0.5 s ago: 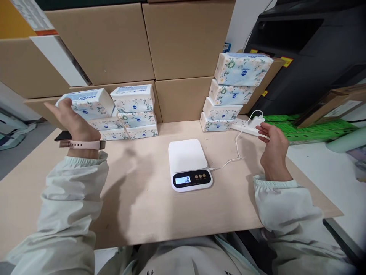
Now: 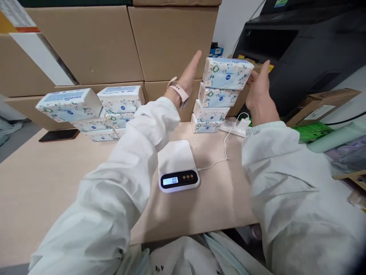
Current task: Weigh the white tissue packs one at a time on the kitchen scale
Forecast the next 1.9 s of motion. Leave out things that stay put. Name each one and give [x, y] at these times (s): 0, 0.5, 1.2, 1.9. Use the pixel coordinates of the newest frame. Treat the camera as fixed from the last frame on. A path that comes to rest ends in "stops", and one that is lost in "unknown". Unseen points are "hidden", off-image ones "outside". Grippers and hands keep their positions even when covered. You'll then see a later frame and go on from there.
white tissue pack: [227, 73] [184, 121] [174, 148] [174, 148]

